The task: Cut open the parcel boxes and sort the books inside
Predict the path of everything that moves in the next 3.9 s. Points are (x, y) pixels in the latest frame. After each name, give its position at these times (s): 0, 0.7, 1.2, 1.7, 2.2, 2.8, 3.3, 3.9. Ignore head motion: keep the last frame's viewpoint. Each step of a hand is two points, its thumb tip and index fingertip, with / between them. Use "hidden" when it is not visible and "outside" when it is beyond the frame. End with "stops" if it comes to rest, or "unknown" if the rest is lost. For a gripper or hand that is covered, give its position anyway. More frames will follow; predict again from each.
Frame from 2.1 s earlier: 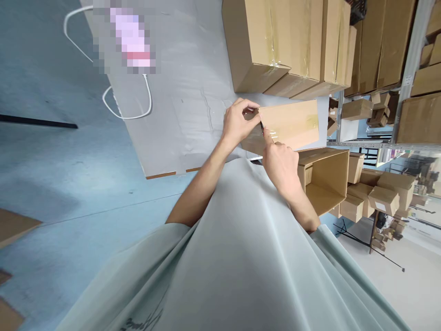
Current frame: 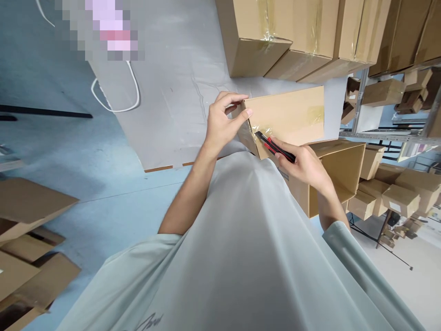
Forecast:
taped cardboard parcel box: (283, 120) (282, 123) (282, 123) (282, 123) (286, 123) (288, 122) (287, 121) (288, 129)
red and black utility knife: (274, 147) (271, 150) (267, 149) (269, 158) (268, 160) (274, 154) (275, 154) (274, 144)
left hand: (254, 112)/(248, 99) (255, 112)/(250, 102) (255, 111)/(251, 100) (253, 113)/(249, 100) (254, 116)/(247, 103) (252, 120)/(246, 108) (253, 119)/(246, 107) (255, 119)/(250, 108)
right hand: (280, 154)/(268, 136) (274, 159)/(267, 141) (271, 159)/(264, 138) (272, 166)/(263, 150) (274, 167)/(263, 150) (280, 162)/(267, 145) (282, 161)/(269, 144) (278, 148)/(263, 139)

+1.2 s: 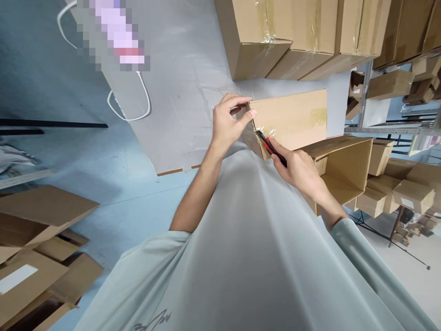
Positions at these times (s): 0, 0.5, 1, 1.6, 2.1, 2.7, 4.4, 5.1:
red and black utility knife: (271, 148) (274, 157) (273, 158) (278, 153) (280, 152) (279, 142) (324, 132) (326, 131)
left hand: (259, 111)/(254, 100) (257, 113)/(253, 100) (258, 116)/(251, 104) (256, 120)/(250, 108) (257, 119)/(250, 108) (259, 119)/(254, 109) (318, 129)/(316, 124) (318, 129)/(319, 125)
right hand: (276, 157)/(269, 137) (277, 165)/(268, 148) (279, 165)/(268, 149) (285, 160)/(271, 144) (287, 159)/(274, 143) (283, 147)/(267, 138) (323, 140)/(320, 123) (329, 139)/(326, 124)

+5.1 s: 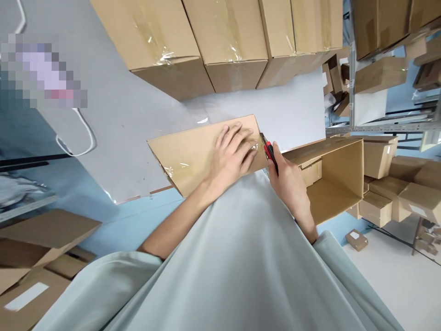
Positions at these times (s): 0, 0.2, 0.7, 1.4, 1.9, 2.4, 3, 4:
taped cardboard parcel box: (207, 154) (207, 155) (209, 154) (204, 158) (193, 152) (228, 134) (194, 154) (192, 151)
red and black utility knife: (270, 152) (269, 153) (270, 166) (272, 136) (255, 128) (274, 115) (188, 160) (181, 162)
left hand: (256, 152)/(258, 146) (255, 153)/(259, 146) (255, 153)/(258, 144) (173, 163)/(117, 144) (109, 169)/(123, 170) unknown
right hand: (271, 162)/(271, 143) (272, 164)/(272, 143) (274, 175)/(274, 157) (265, 132)/(269, 139) (247, 126)/(251, 129) (268, 120)/(274, 124) (188, 166)/(189, 149) (194, 163)/(184, 155)

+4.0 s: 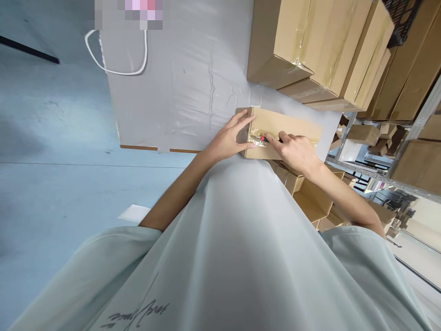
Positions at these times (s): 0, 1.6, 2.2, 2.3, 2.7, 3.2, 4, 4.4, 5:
taped cardboard parcel box: (281, 135) (260, 127) (296, 133) (295, 130) (301, 130) (299, 128) (302, 129) (301, 127) (306, 126)
red and black utility knife: (266, 139) (299, 139) (332, 134) (329, 133) (318, 143) (285, 145) (289, 163) (334, 139) (332, 148)
left hand: (258, 147)/(257, 116) (211, 132)/(192, 107) unknown
right hand: (284, 145)/(267, 134) (296, 138)/(290, 140) (327, 138)/(325, 134) (325, 137)/(324, 132) (313, 149)/(319, 134) (284, 155)/(285, 133) (292, 176)/(291, 155) (332, 143)/(329, 140) (328, 152)/(328, 143)

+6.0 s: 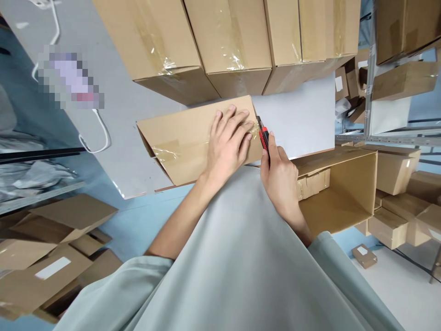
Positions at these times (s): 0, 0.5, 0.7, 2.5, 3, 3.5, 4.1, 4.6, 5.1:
taped cardboard parcel box: (200, 142) (202, 141) (205, 142) (219, 134) (215, 149) (209, 153) (208, 153) (202, 148) (204, 150)
red and black utility knife: (264, 138) (269, 156) (277, 164) (277, 136) (279, 139) stops
green checkered book: hidden hidden hidden hidden hidden hidden (212, 148) (212, 148) (224, 140)
left hand: (253, 136)/(255, 122) (256, 135)/(257, 124) (236, 139)/(235, 122) (150, 150)/(148, 153) (156, 150)/(151, 171) (151, 172)/(154, 183) (176, 185)/(162, 179) (173, 201)/(157, 181) (236, 155)/(231, 150)
right hand: (267, 154)/(268, 133) (271, 169)/(269, 149) (279, 174)/(281, 155) (278, 131)/(282, 134) (250, 133)/(264, 139) (245, 144)/(258, 119) (242, 111)/(258, 109) (230, 84)/(245, 90) (250, 161)/(259, 154)

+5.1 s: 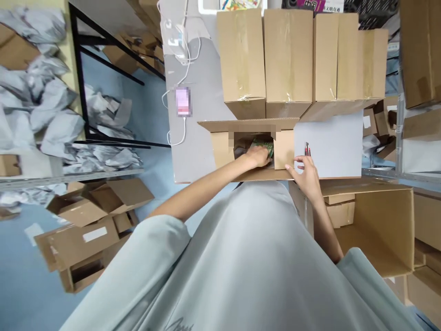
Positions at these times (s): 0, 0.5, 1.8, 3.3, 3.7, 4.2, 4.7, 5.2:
taped cardboard parcel box: (253, 150) (255, 149) (232, 148) stops
green checkered book: (263, 149) hidden (233, 144) (226, 143) (241, 138) (226, 130) (238, 141) (241, 127)
right hand: (285, 164)/(292, 161) (287, 169)/(285, 168) (261, 139)/(256, 124) (218, 164)/(222, 143) (258, 139)/(261, 128) (241, 154)/(242, 144) (255, 152)/(254, 142) (232, 151)/(240, 146)

